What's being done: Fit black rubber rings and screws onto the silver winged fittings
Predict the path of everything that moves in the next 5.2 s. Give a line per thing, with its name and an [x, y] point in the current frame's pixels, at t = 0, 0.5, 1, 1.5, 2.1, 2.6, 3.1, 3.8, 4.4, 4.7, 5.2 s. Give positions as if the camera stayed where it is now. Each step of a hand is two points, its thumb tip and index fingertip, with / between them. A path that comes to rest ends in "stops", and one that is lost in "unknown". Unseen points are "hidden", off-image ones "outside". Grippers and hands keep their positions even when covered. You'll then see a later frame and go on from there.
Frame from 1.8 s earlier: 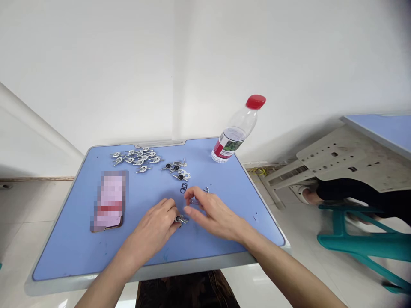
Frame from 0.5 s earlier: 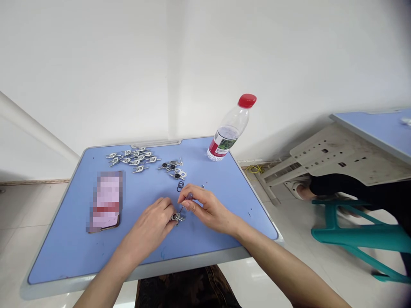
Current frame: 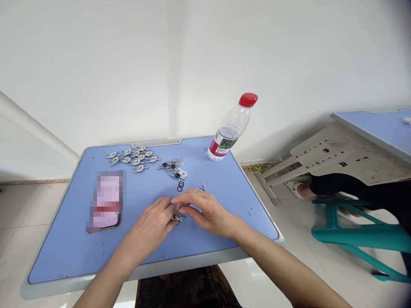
small purple screwdriver: [182, 206] [178, 210] [180, 210] [181, 208] [181, 210] [180, 210] [180, 210] [220, 175] [211, 181] hidden hidden
left hand: [175, 217]/[180, 213] [175, 217]/[181, 213] [176, 217]/[181, 212] [176, 217]/[181, 213] [176, 217]/[182, 211] [176, 216]/[181, 212] [175, 217]/[181, 212] [175, 214]/[167, 215] [172, 216]/[161, 230] [167, 208]/[167, 215] [173, 218]/[187, 212]
right hand: [183, 207]/[173, 201] [183, 210]/[172, 204] [185, 209]/[175, 202] [187, 209]/[174, 201] [184, 211]/[174, 200] [185, 211]/[174, 203] [184, 211]/[171, 203] [226, 164]/[217, 155] [209, 185]/[205, 186] [204, 187]/[203, 189] [200, 186]/[197, 185]

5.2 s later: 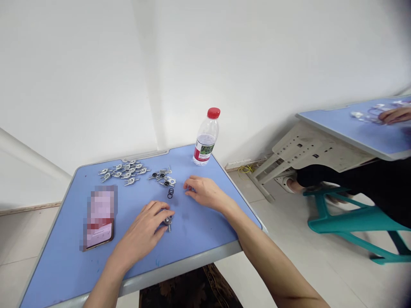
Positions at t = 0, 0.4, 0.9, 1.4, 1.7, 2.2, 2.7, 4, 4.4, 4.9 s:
small purple screwdriver: hidden hidden hidden [182, 210] [183, 207] [184, 210] [184, 212] [176, 220] [175, 220] [179, 217]
left hand: [164, 224]/[177, 217] [165, 224]/[170, 225] [164, 224]/[168, 227] [162, 218]/[165, 222] [163, 217]/[168, 215] [164, 219]/[169, 218] [165, 222]/[169, 224] [163, 218]/[169, 219] stops
right hand: [189, 191]/[186, 190] [188, 196]/[187, 199] [196, 197]/[191, 203] [181, 208]/[176, 212] [180, 207]/[176, 211] unknown

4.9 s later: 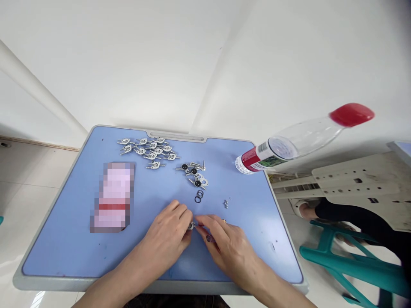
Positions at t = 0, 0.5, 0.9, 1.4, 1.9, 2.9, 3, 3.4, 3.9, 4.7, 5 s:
small purple screwdriver: [206, 235] [205, 236] [210, 235] [211, 248] [210, 238] [220, 225] [219, 224] [216, 227] [209, 230] [208, 240] [208, 232]
right hand: [206, 227]/[194, 219] [207, 229]/[193, 228] [208, 228]/[195, 228] [215, 253]/[215, 248] [212, 238]/[209, 239] [207, 219]/[204, 222] [209, 219]/[204, 222] [204, 220]/[200, 223] [203, 224]/[195, 225] [209, 227]/[197, 229] [208, 225]/[196, 226]

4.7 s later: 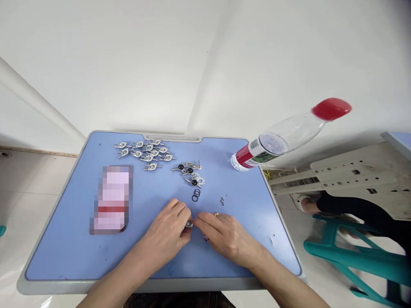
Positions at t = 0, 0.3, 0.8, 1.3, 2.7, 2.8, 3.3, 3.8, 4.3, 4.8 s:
small purple screwdriver: [205, 237] [206, 229] [208, 239] [220, 207] [210, 220] [210, 219] [197, 221] stops
left hand: [184, 223]/[187, 228] [185, 223]/[187, 229] [185, 223]/[187, 229] [184, 223]/[188, 229] [186, 221]/[191, 222] stops
right hand: [206, 225]/[196, 227] [206, 222]/[194, 224] [206, 225]/[193, 226] [219, 209]/[207, 211] [209, 221]/[199, 213] [208, 221]/[198, 213] [200, 222]/[193, 210] [199, 220]/[188, 208] [200, 222]/[189, 214] [195, 220]/[190, 212]

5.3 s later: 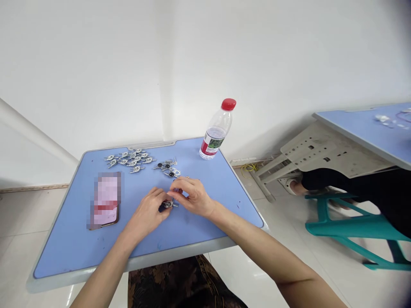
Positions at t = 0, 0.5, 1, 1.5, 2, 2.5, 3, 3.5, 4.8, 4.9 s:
silver winged fitting: [168, 204] [168, 204] [167, 203] [167, 202] [163, 196] stops
small purple screwdriver: [175, 193] [174, 196] [174, 193] [171, 194] [168, 185] [168, 187] [170, 187] [169, 192] stops
left hand: [169, 204]/[172, 204] [169, 204]/[172, 204] [168, 205]/[173, 202] [169, 205]/[174, 201] [163, 199]/[167, 197] [165, 199]/[168, 197] stops
right hand: [170, 192]/[168, 191] [173, 188]/[169, 190] [172, 193]/[165, 188] [170, 190]/[158, 183] [163, 183]/[162, 182] [165, 183]/[161, 179] [164, 183]/[161, 181] [167, 185]/[158, 184] [166, 189]/[155, 187] [164, 190]/[158, 191]

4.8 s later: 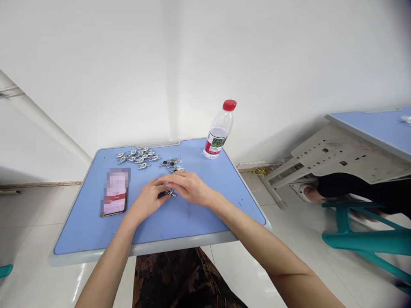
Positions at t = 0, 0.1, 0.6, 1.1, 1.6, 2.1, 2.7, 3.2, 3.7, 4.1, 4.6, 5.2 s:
right hand: [170, 183]/[160, 181] [168, 183]/[162, 184] [171, 179]/[163, 176] [169, 182]/[170, 183] [175, 177]/[173, 182] [170, 177]/[179, 183] [172, 176]/[175, 181] [172, 180]/[172, 184] [176, 184]/[161, 182] [173, 180]/[168, 182] [170, 182]/[172, 185] [173, 180]/[174, 182]

